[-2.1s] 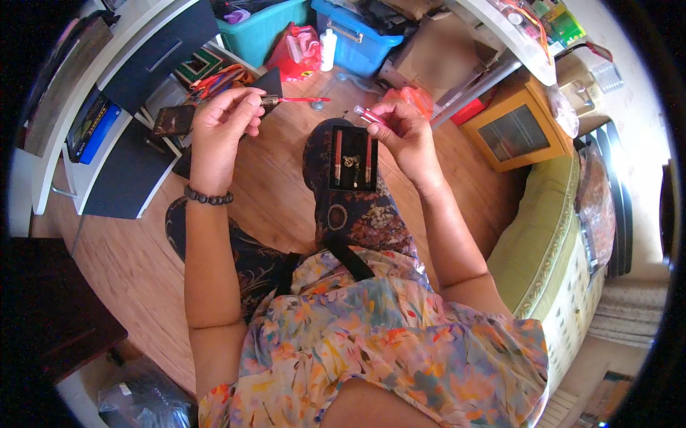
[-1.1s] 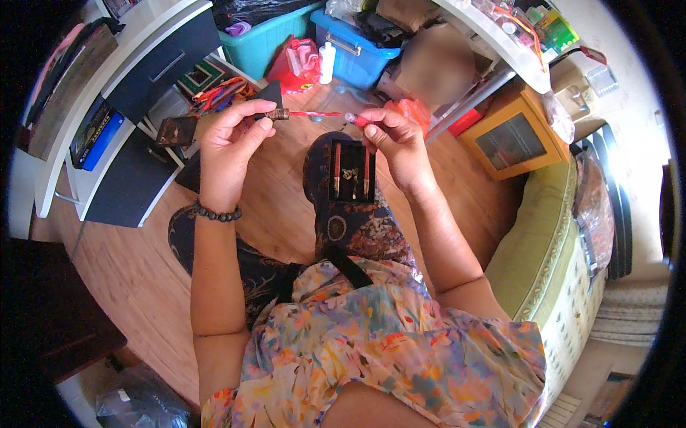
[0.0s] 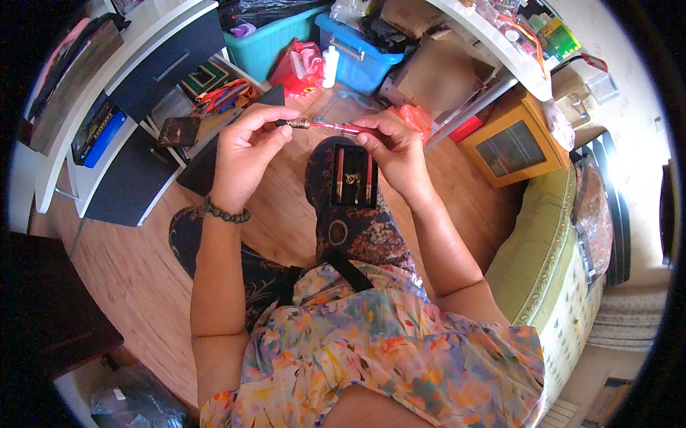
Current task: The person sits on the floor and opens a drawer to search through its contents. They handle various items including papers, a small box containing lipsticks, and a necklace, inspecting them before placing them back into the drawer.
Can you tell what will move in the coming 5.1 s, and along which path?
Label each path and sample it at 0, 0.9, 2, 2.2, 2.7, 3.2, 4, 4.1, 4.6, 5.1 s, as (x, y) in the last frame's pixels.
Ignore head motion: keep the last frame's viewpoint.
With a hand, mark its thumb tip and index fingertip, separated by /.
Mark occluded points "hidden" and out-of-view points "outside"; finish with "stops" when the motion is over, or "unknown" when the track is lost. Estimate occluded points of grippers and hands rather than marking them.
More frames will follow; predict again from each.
red lip gloss tube: (352, 128) (340, 137) (343, 152) (345, 150) (395, 154) (385, 164) (382, 166) stops
lip gloss applicator cap: (299, 123) (321, 135) (325, 144) (333, 143) hidden hidden hidden hidden hidden hidden
gold necklace: (352, 181) (352, 181) (352, 181) (352, 181) (352, 181) (359, 183) (363, 162) (361, 161) (357, 171) (359, 168)
left hand: (287, 131)/(293, 114) (313, 138)/(320, 125) (321, 138)/(325, 133) (326, 135)/(329, 129) (347, 178)/(349, 165) (357, 173)/(351, 171) (350, 166)/(352, 157) (351, 164)/(353, 155) (355, 164)/(355, 158) (350, 183)/(351, 175)
right hand: (357, 137)/(356, 124) (349, 142)/(346, 134) (356, 141)/(339, 160) (358, 140)/(341, 156) (398, 151)/(391, 159) (387, 165)/(382, 170) (383, 166)/(379, 172) stops

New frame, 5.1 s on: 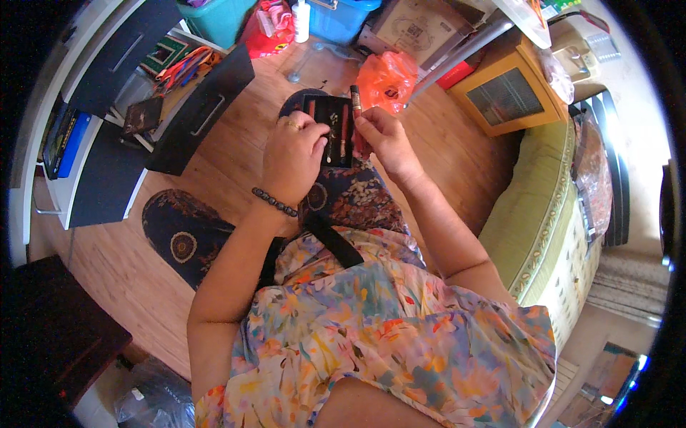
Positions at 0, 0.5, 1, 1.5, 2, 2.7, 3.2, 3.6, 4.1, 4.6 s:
red lip gloss tube: (357, 118) (350, 115) (321, 117) (324, 129) (324, 131) (324, 131) (325, 138) (326, 110) (332, 121) (325, 135)
black lipstick box tray: (331, 132) (327, 132) (328, 114) (329, 126) (330, 131) stops
left hand: (325, 140)/(325, 131) (304, 129)/(298, 103) (309, 135)/(299, 114) stops
right hand: (359, 117)/(357, 124) (350, 121)/(350, 122) (315, 130)/(327, 122) (328, 157)/(331, 135) (362, 126)/(366, 110) (324, 140)/(328, 104) (332, 156)/(320, 113) (343, 123)/(336, 110) (333, 95)/(337, 91) (329, 122)/(330, 105)

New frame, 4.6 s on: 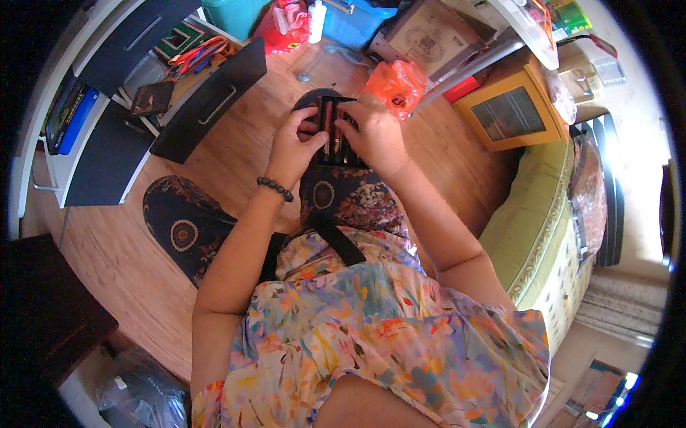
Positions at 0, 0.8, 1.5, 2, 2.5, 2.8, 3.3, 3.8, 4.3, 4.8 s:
black lipstick box tray: (340, 133) (350, 135) (348, 137) (361, 142) hidden hidden hidden hidden hidden hidden
dark patterned box lid: (152, 98) (140, 99) (149, 91) (333, 128) (345, 131) (340, 134) (499, 33) (535, 28) (529, 22) outside
left hand: (326, 135)/(317, 111) (174, 86)/(170, 91) (147, 100)/(140, 98) (305, 143)/(303, 117) (321, 148)/(313, 122) (318, 133)/(317, 121) (288, 103)/(294, 96) (234, 129)/(240, 122) (198, 148)/(203, 143) (209, 145)/(214, 141)
right hand: (342, 123)/(345, 107) (371, 124)/(366, 130) (368, 125)/(363, 127) (367, 125)/(358, 127) (350, 134)/(359, 116) (351, 134)/(356, 112) (500, 58)/(488, 60) (514, 27)/(506, 27) (516, 41)/(536, 30) outside

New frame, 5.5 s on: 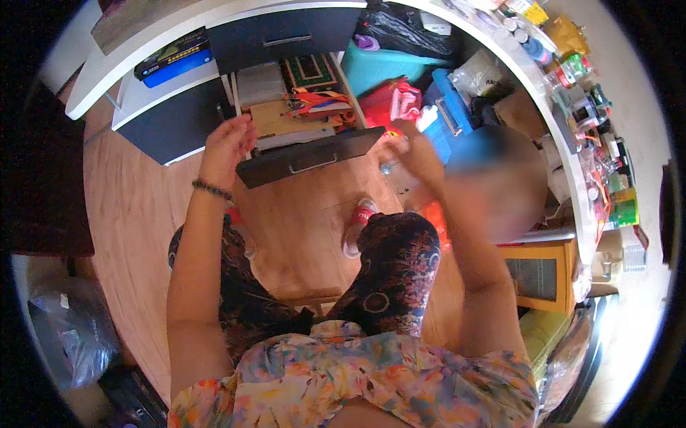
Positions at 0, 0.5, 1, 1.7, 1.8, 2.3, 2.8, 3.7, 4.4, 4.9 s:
stack of papers with brown envelope: (283, 120) (283, 120) (280, 116) (282, 104) stops
small bluish plastic case: hidden hidden hidden (276, 130) (275, 132) (272, 134) (262, 132) (265, 134) (265, 136) (251, 125)
left hand: (242, 124)/(248, 117) (234, 122)/(235, 119) (223, 112)/(225, 108) (267, 143)/(264, 120) (268, 148)/(263, 121) (263, 149)/(263, 119) (251, 138)/(258, 111) (256, 131)/(263, 113) (258, 131)/(260, 117) (242, 119)/(236, 115)
right hand: (390, 145)/(394, 125) (303, 155)/(307, 138) (278, 138)/(272, 120) (290, 113)/(302, 99) stops

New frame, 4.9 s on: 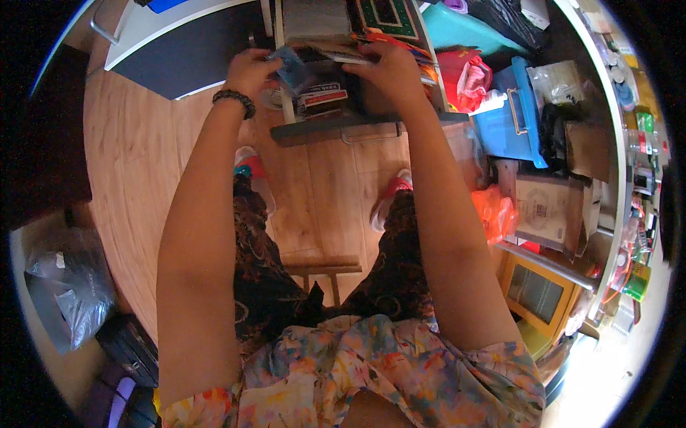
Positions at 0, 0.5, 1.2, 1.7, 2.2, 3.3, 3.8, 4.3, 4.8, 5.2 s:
stack of papers with brown envelope: (338, 51) (339, 51) (340, 55) (339, 54) (335, 49) (337, 46) (337, 46) (338, 46) (335, 72) (328, 72)
small bluish plastic case: (290, 70) (302, 76) (318, 72) (320, 74) hidden hidden hidden hidden hidden hidden
left hand: (280, 61)/(272, 53) (295, 80)/(292, 59) (314, 96)/(321, 82) (313, 108)/(319, 99) (319, 95)/(320, 71) (320, 83)/(314, 59) (315, 84)/(312, 62) (314, 86)/(310, 57) (293, 72)/(292, 52) (294, 71)/(294, 51)
right hand: (347, 69)/(367, 51) (348, 70)/(366, 51) (348, 72)/(366, 53) (346, 69)/(365, 53) (353, 60)/(371, 48) (351, 58)/(370, 47) (349, 57)/(371, 46) (348, 58)/(369, 47) (344, 102)/(355, 79) (339, 103)/(351, 96)

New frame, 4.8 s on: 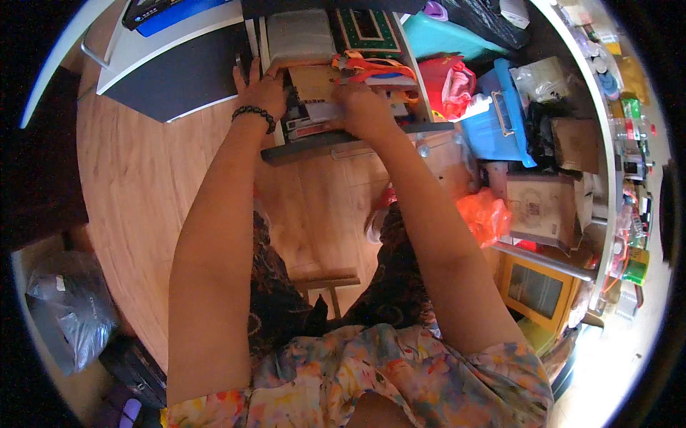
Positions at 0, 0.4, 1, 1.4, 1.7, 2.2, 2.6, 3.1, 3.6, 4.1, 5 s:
left hand: (279, 93)/(276, 72) (280, 91)/(279, 72) (287, 69)/(287, 67) (275, 56)/(278, 54) (281, 60)/(281, 57) (271, 55)/(271, 57) (270, 48)/(274, 48) (274, 48)/(276, 51) (281, 58)/(282, 61) (274, 60)/(277, 58) (295, 55)/(295, 51)
right hand: (330, 120)/(339, 96) (326, 121)/(337, 113) (312, 97)/(321, 83) (314, 99)/(324, 87) (313, 98)/(320, 84) (314, 100)/(322, 87) (318, 94)/(324, 83) (324, 68)/(330, 62) (325, 89)/(333, 77) (319, 68)/(328, 62) (341, 47)/(343, 42)

